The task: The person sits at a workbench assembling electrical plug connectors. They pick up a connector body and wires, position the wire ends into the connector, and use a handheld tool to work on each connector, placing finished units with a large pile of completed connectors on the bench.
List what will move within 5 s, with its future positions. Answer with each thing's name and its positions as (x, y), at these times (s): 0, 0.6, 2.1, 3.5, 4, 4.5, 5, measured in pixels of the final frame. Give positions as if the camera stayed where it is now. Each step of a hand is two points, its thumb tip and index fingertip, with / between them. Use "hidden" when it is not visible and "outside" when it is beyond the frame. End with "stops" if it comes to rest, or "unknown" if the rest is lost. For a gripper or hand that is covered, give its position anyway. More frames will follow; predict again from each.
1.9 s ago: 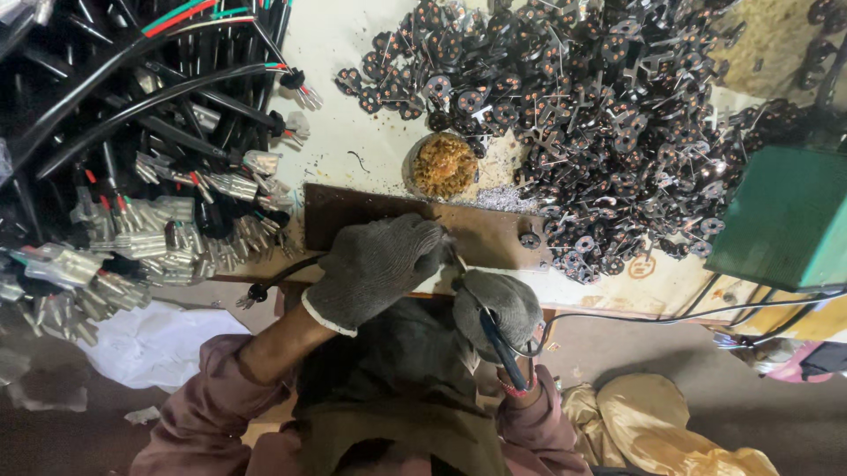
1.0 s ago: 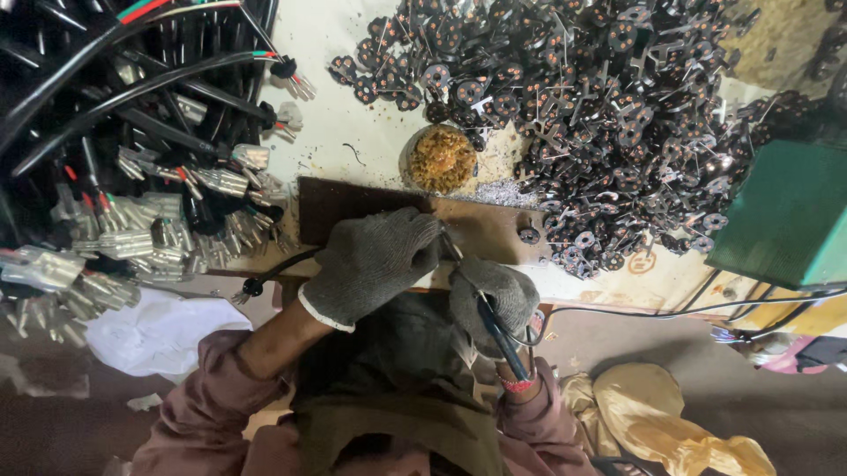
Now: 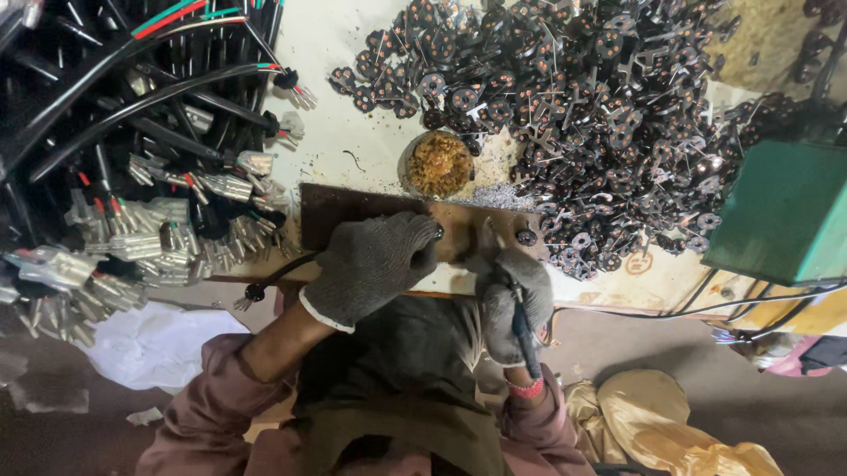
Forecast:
soldering iron with dark blue handle: (519, 317) (503, 322) (455, 329) (504, 318) (498, 308) (470, 293) (474, 293)
black cable with coloured wires and connector: (302, 262) (301, 265) (320, 292) (354, 233) (358, 228) (393, 277) (386, 267)
left hand: (430, 243)/(428, 237) (425, 264)/(420, 252) (431, 245)/(419, 244) (392, 219)/(381, 207) (385, 229)/(379, 218) (434, 285)/(431, 272) (424, 256)/(419, 246)
right hand: (491, 284)/(502, 265) (499, 304)/(484, 308) (451, 291)/(439, 283) (464, 269)/(494, 261) (466, 257)/(491, 256) (463, 259)/(456, 245) (454, 259)/(455, 240)

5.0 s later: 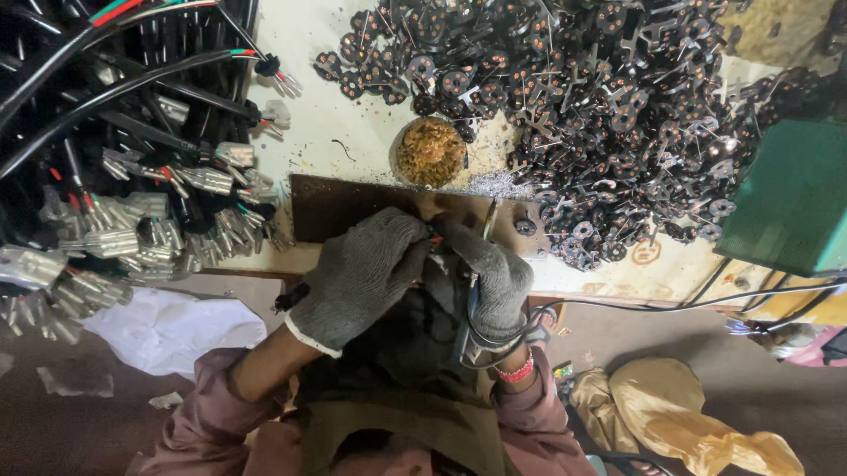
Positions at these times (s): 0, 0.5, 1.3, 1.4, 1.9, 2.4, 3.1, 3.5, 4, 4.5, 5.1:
soldering iron with dark blue handle: (474, 284) (476, 285) (480, 281) (481, 281) (504, 313) (488, 314) (494, 312) (497, 307) (481, 312) (483, 309) (503, 304)
black cable with coloured wires and connector: (384, 258) (301, 275) (291, 273) (295, 271) (296, 274) (296, 274) (307, 283) (305, 284) (305, 284) (305, 281) (295, 270)
right hand: (453, 250)/(454, 230) (435, 246)/(456, 228) (430, 246)/(455, 225) (433, 244)/(455, 223) (486, 297)/(479, 258) (506, 292)/(486, 268) (506, 280)/(482, 265) (468, 299)/(482, 267) (500, 279)/(480, 278) (451, 301)/(465, 281) (480, 268)/(492, 259)

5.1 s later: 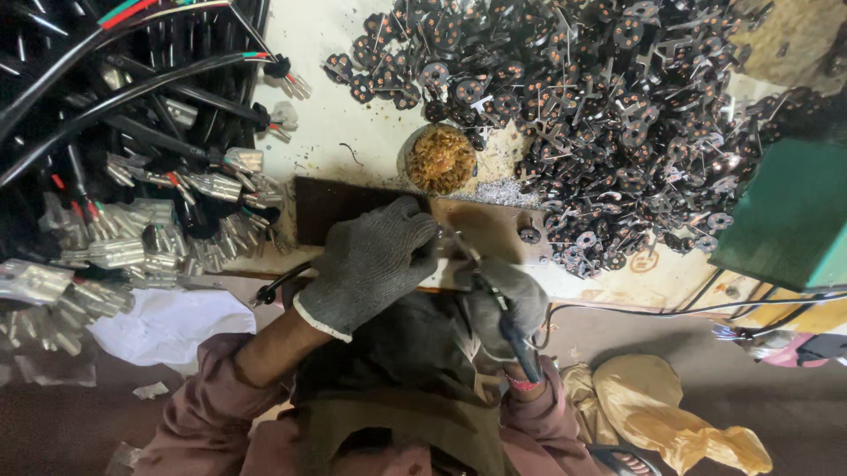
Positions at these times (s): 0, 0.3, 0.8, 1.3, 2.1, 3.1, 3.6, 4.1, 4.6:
soldering iron with dark blue handle: (503, 308) (521, 347) (495, 303) (513, 299) (510, 293) (477, 297) (518, 319) (483, 283) (527, 276)
black cable with coloured wires and connector: (296, 271) (258, 283) (262, 280) (264, 278) (265, 276) (264, 277) (310, 266) (312, 273) (758, 63)
left hand: (435, 247)/(427, 237) (387, 232)/(380, 233) (395, 230)/(387, 232) (393, 231)/(384, 230) (396, 230)/(387, 227) (396, 241)/(390, 227) (439, 243)/(429, 236) (423, 265)/(432, 238) (562, 147)/(696, 9)
right hand: (481, 271)/(493, 263) (515, 302)/(502, 275) (476, 260)/(478, 249) (491, 249)/(504, 251) (499, 241)/(509, 233) (478, 243)/(476, 217) (496, 269)/(499, 256) (465, 253)/(480, 247) (514, 248)/(521, 244)

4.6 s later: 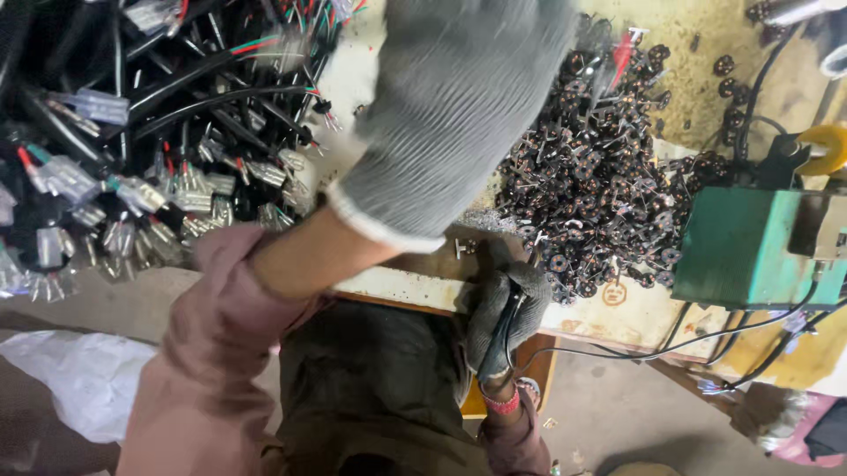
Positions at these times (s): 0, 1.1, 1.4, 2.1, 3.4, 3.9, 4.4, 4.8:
soldering iron with dark blue handle: (511, 307) (506, 355) (485, 335) (483, 323) (486, 314) (471, 308) (461, 303) (491, 341)
black cable with coloured wires and connector: hidden (409, 310) (410, 279) (410, 287) (385, 216) (385, 263) (383, 266) (312, 286)
small black connector disc with metal tab: (464, 247) (464, 247) (464, 247) (464, 247) (464, 250) (438, 245) stops
left hand: (512, 133)/(564, 44) (394, 337)/(400, 320) (398, 283)/(397, 282) (406, 289)/(406, 282) (411, 206)/(402, 204) (409, 258)/(405, 249) (410, 264)/(403, 253) (429, 269)/(420, 263)
right hand: (498, 279)/(505, 279) (472, 290)/(468, 286) (444, 302)/(475, 284) (432, 295)/(469, 273) (452, 278)/(487, 273) (443, 267)/(468, 258) (429, 266)/(453, 250) (453, 300)/(466, 277)

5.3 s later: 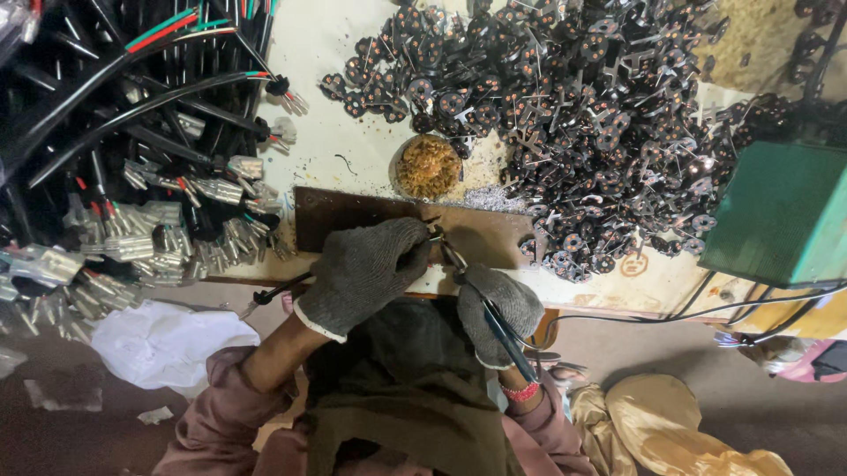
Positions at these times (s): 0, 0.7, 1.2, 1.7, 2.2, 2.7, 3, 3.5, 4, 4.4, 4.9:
soldering iron with dark blue handle: (487, 311) (480, 318) (480, 315) (481, 316) (488, 308) (483, 316) (484, 319) (524, 347) (508, 331) (469, 287) (469, 319)
black cable with coloured wires and connector: (299, 279) (305, 279) (303, 276) (303, 277) (306, 274) (303, 277) (304, 277) (287, 280) (305, 277) (311, 275) (314, 293)
small black connector disc with metal tab: (434, 231) (435, 232) (435, 230) (434, 230) (435, 231) (433, 231) (435, 231) (414, 244) (437, 249) (441, 246) (435, 241)
left hand: (424, 249)/(414, 246) (427, 258)/(425, 244) (430, 252)/(424, 242) (429, 259)/(421, 248) (429, 245)/(426, 242) (429, 262)/(422, 253) (431, 261)/(423, 251) (411, 261)/(403, 256) (434, 261)/(428, 259) (442, 272)/(431, 253) (431, 249)/(419, 249)
right hand: (445, 276)/(459, 255) (449, 301)/(465, 283) (453, 296)/(461, 275) (453, 289)/(462, 277) (461, 287)/(471, 274) (455, 295)/(465, 279) (454, 289)/(463, 282) (492, 298)/(501, 276) (483, 287)/(477, 297) (454, 246)/(470, 240) (441, 296)/(451, 280)

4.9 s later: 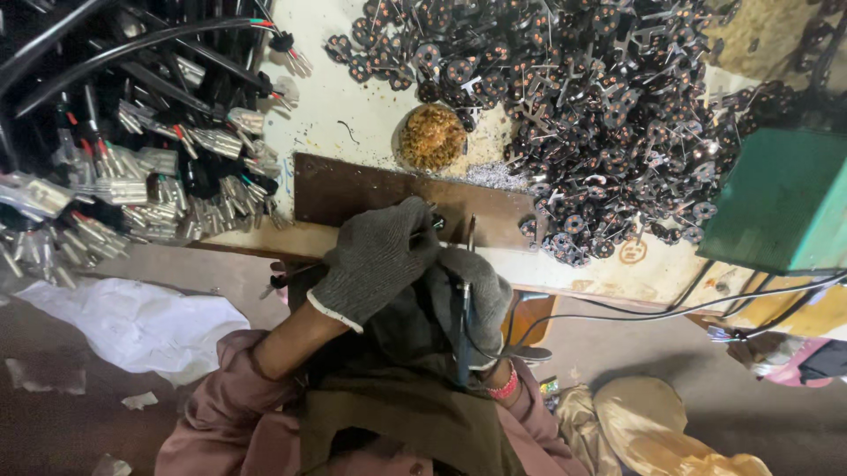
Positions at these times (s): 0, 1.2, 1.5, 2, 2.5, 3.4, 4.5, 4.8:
soldering iron with dark blue handle: (466, 301) (492, 296) (496, 289) (507, 287) (502, 292) (477, 284) (477, 278) (479, 275)
black cable with coloured wires and connector: (310, 268) (389, 255) (391, 255) (404, 248) (401, 250) (395, 257) (306, 262) (302, 261)
left hand: (431, 229)/(418, 229) (418, 252)/(417, 240) (421, 257)/(425, 245) (434, 253)/(438, 246) (430, 245)/(432, 240) (419, 260)/(420, 250) (425, 239)/(425, 226) (430, 231)/(422, 225)
right hand: (438, 279)/(450, 262) (509, 272)/(489, 251) (446, 259)/(480, 241) (455, 257)/(505, 237) (456, 258)/(485, 243) (441, 252)/(468, 237) (440, 239)/(463, 223) (444, 241)/(468, 227)

